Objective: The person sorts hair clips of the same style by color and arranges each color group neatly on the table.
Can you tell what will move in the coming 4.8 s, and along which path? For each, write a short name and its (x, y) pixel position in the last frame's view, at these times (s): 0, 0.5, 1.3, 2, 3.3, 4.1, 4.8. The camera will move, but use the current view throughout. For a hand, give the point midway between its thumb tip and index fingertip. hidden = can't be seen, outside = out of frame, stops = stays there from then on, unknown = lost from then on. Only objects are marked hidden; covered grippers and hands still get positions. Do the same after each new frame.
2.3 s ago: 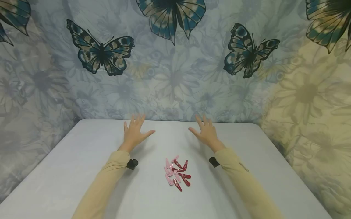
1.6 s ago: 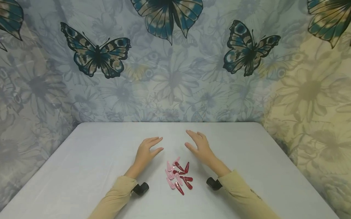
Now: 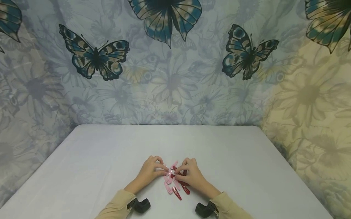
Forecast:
pink snap hair clip: (167, 172) (167, 172) (167, 173) (158, 163) (122, 147) stops
left hand: (172, 173) (173, 172) (171, 172) (165, 164) (127, 146) (124, 147) (124, 148)

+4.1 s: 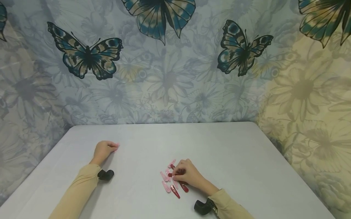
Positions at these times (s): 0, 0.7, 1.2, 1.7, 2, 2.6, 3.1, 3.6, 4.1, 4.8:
pink snap hair clip: (175, 182) (174, 180) (175, 175) (172, 164) (162, 153) (147, 149) (134, 150) (124, 149) stops
right hand: (177, 177) (178, 173) (179, 169) (176, 161) (166, 153) (151, 148) (138, 147) (129, 148) (127, 148) (126, 149)

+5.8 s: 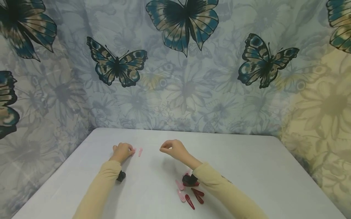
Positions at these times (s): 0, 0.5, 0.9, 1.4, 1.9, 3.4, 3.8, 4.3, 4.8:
pink snap hair clip: (183, 181) (183, 181) (183, 181) (183, 181) (182, 180) (183, 177) (181, 174) (175, 167) (163, 158)
right hand: (165, 150) (181, 165) (187, 176) (186, 180) (188, 181) (186, 174) (183, 173) (177, 165) (166, 156)

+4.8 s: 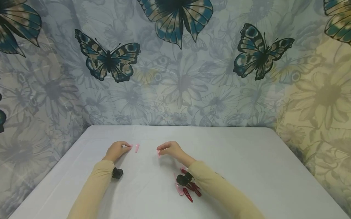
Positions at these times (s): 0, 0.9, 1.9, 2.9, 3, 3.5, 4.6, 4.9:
pink snap hair clip: (160, 153) (146, 149) (143, 148) stops
right hand: (163, 152) (150, 147) (147, 148) (150, 138) (151, 136) (158, 128) (179, 147) (184, 157)

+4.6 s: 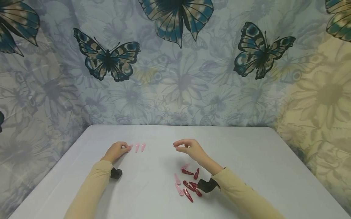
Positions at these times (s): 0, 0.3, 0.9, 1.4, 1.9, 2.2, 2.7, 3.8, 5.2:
pink snap hair clip: (186, 166) (186, 166) (186, 166) (184, 166) (184, 167) (183, 167) (184, 167) (186, 161) (159, 146)
right hand: (179, 147) (185, 157) (187, 164) (188, 164) (188, 166) (188, 167) (188, 168) (189, 159) (163, 145)

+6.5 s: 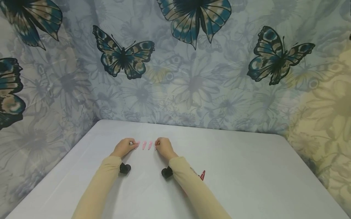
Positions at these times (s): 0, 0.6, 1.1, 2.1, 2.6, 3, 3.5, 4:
right hand: (161, 147) (160, 147) (159, 148) (167, 142) (174, 147) (178, 154) (187, 174) (185, 176)

